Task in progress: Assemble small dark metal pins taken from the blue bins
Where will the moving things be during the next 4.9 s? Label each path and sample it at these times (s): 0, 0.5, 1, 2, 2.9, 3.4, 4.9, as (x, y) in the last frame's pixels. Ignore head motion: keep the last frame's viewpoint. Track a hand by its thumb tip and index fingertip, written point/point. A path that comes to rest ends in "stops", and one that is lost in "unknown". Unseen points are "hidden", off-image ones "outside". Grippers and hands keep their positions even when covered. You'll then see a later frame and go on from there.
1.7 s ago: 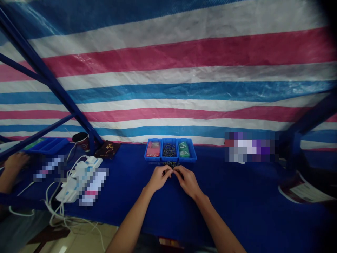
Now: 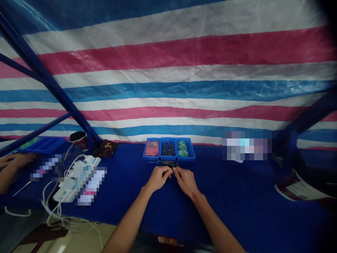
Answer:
small dark metal pin: (173, 169) (172, 170) (172, 150) hidden hidden hidden hidden
left hand: (173, 170)/(173, 177) (172, 169)/(172, 175) (167, 163)/(167, 165) (168, 168)/(170, 166) (168, 165)/(170, 164) (168, 165)/(171, 166) (161, 160)/(165, 166)
right hand: (174, 169)/(176, 177) (176, 169)/(173, 171) (176, 150)/(175, 147) (174, 169)/(174, 168) (174, 167)/(172, 167) (176, 167)/(174, 167) (178, 164)/(178, 166)

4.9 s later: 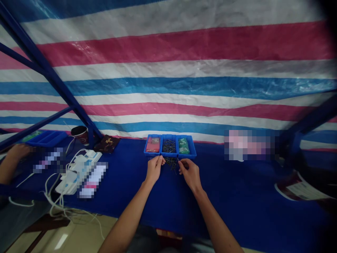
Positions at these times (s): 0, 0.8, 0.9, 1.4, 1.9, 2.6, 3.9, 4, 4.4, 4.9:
small dark metal pin: (178, 160) (178, 160) (177, 162) (177, 162) (177, 162) (177, 161) (179, 161) (180, 161) (183, 178) (176, 176)
left hand: (162, 156)/(165, 163) (165, 158)/(168, 165) (166, 159)/(169, 165) (178, 179)/(171, 175) (177, 176)/(172, 175) (173, 169)/(171, 168) (175, 169)/(172, 170) (175, 171)/(172, 172) (173, 167)/(172, 170) (172, 166)/(171, 170)
right hand: (178, 161)/(179, 163) (180, 161)/(180, 164) (179, 162)/(179, 165) (177, 162)/(178, 165) (177, 162)/(178, 165) (178, 162)/(178, 163) (180, 161)/(179, 162) (181, 161)/(181, 162) (186, 176)/(187, 178) (178, 175)/(180, 176)

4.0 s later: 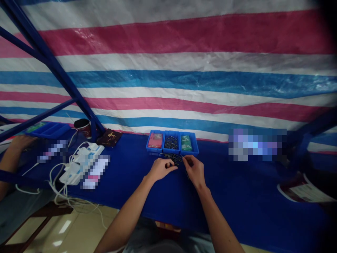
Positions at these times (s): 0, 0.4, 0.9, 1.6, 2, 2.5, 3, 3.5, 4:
small dark metal pin: (182, 157) (185, 174) (178, 172) (179, 163) (181, 163) (185, 160) (175, 162) stops
left hand: (177, 167)/(173, 168) (175, 163)/(174, 166) stops
right hand: (183, 158)/(183, 159) (188, 173)/(189, 175) (180, 171)/(182, 172) (181, 162)/(182, 164) (183, 162)/(184, 164) (187, 160)/(189, 162) (176, 161)/(175, 162) (177, 162)/(173, 161) (177, 162)/(174, 164)

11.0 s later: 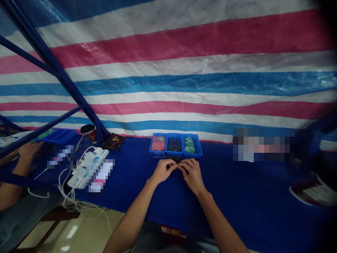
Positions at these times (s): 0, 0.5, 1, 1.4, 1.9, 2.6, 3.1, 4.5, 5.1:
small dark metal pin: (178, 165) (178, 166) (179, 165) (178, 164) (178, 165) (179, 164) (184, 161) (189, 165) (178, 163)
left hand: (178, 165)/(178, 168) (178, 164)/(178, 169) (178, 165)/(178, 168) (176, 163)/(176, 167) (177, 164)/(177, 169) (178, 164)/(177, 168) (175, 162)/(176, 166) (174, 160)/(176, 161) (176, 162)/(176, 167)
right hand: (180, 165)/(176, 165) (180, 165)/(176, 164) (182, 164)/(180, 169) (181, 165)/(179, 162) (181, 164)/(177, 165) (182, 164)/(182, 171) (187, 161)/(186, 169) (193, 165)/(192, 169) (179, 163)/(178, 166)

